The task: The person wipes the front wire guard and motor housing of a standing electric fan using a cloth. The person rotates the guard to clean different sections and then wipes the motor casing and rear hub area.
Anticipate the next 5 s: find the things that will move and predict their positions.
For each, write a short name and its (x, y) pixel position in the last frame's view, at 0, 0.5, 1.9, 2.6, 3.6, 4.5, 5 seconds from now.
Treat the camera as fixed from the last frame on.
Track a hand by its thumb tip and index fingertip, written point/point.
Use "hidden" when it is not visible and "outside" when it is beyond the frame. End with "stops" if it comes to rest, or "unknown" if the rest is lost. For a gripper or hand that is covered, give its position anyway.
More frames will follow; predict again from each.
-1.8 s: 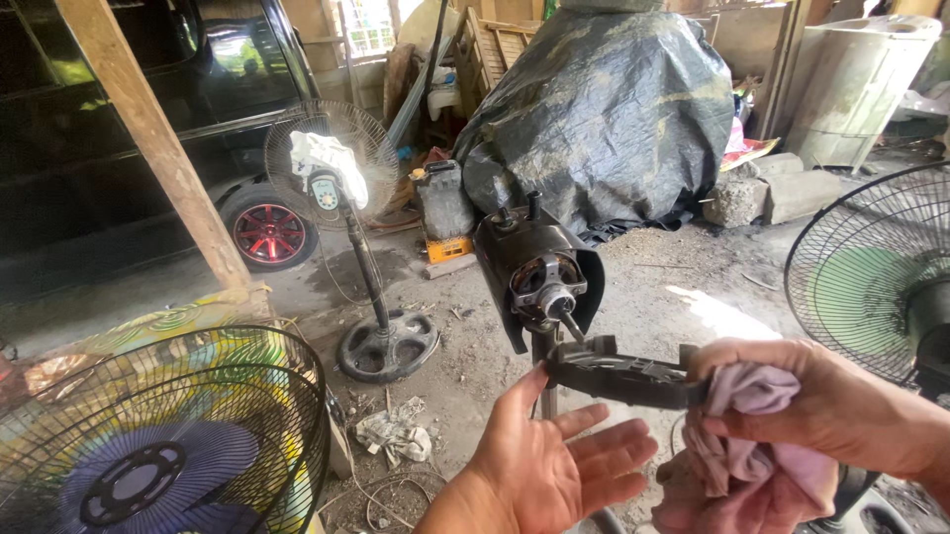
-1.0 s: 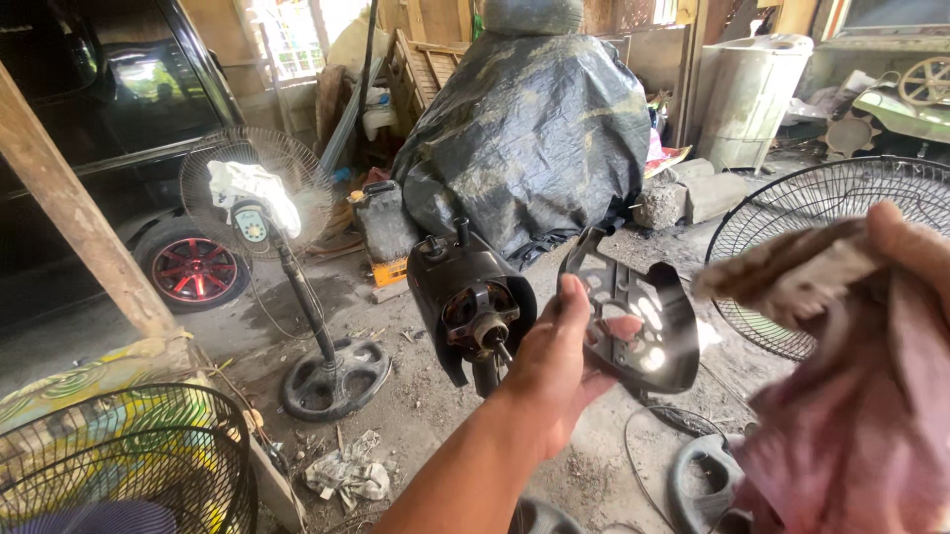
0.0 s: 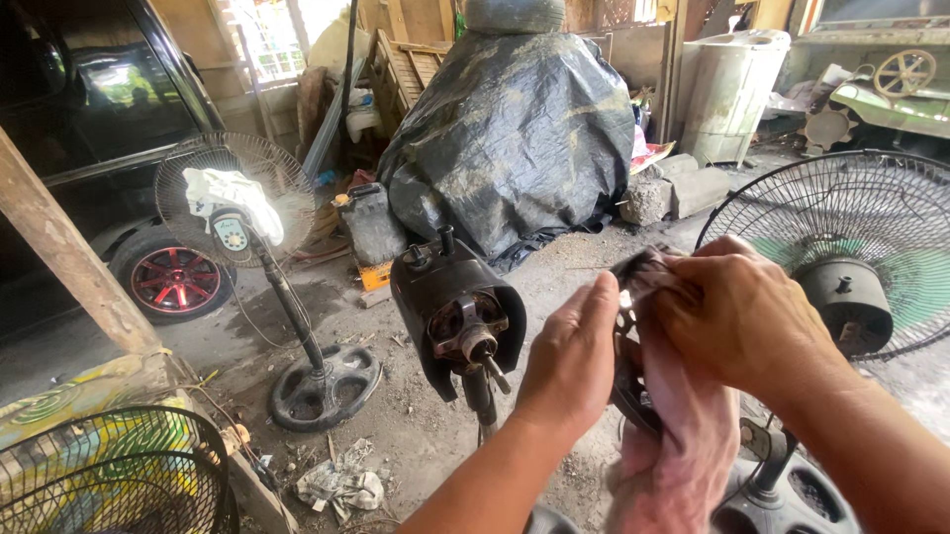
black plastic motor cover: (632, 341) (629, 349) (610, 344) (598, 355) (593, 290) (567, 284) (575, 267)
pink cloth: (683, 415) (676, 423) (699, 390) (678, 399) (601, 435) (611, 435) (589, 439)
left hand: (604, 271)/(605, 280) (591, 283)/(619, 308) (563, 268)/(608, 304) (538, 281)/(585, 318) (514, 268)/(556, 289) (487, 255)/(537, 261) (498, 248)/(550, 259)
right hand: (651, 290)/(660, 277) (654, 307)/(655, 286) (733, 257)/(734, 249) (735, 289)/(716, 275) (560, 400)/(524, 379) (615, 394)/(581, 349) (593, 410)/(555, 363)

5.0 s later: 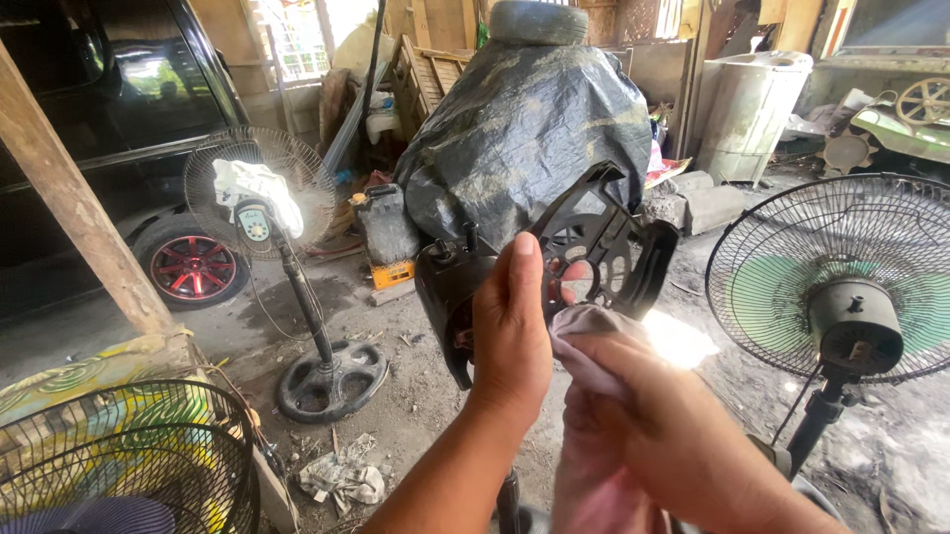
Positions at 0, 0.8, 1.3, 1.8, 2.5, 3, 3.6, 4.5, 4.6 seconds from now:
black plastic motor cover: (591, 264) (586, 270) (587, 285) (600, 272) (587, 269) (588, 284) (584, 285) (585, 291) (576, 284)
pink cloth: (597, 430) (585, 454) (624, 415) (598, 458) (592, 448) (621, 440) (613, 447) (641, 446) (652, 446)
left hand: (518, 243)/(566, 257) (506, 236)/(556, 248) (591, 295)/(585, 289) (573, 296)/(582, 284) (561, 297)/(570, 283) (560, 307)/(568, 297) (561, 302)/(564, 292) (570, 288)/(572, 304) (585, 288)/(584, 302)
right hand: (601, 403)/(566, 357) (587, 422)/(572, 350) (615, 390)/(606, 348) (605, 377)/(618, 328) (604, 398)/(589, 339) (610, 388)/(598, 353) (620, 393)/(606, 348) (651, 383)/(631, 345) (644, 378)/(627, 347)

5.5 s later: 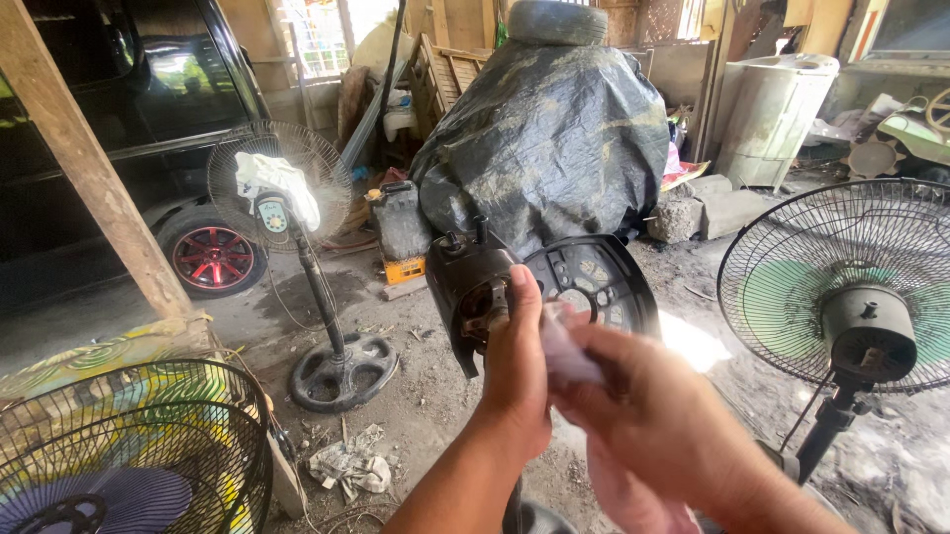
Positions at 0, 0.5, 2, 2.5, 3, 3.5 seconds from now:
black plastic motor cover: (594, 297) (576, 344) (564, 338) (582, 331) (577, 346) (580, 364)
pink cloth: (609, 438) (611, 431) (616, 407) (595, 456) (609, 467) (615, 452)
left hand: (512, 273)/(564, 310) (513, 294)/(572, 311) (511, 283)/(561, 300) (499, 274)/(571, 303) (516, 283)/(570, 304) (533, 302)/(579, 317)
right hand: (563, 376)/(559, 360) (593, 366)/(597, 320) (618, 341)/(598, 309) (578, 393)/(534, 332) (562, 407)/(530, 324) (607, 346)/(602, 293)

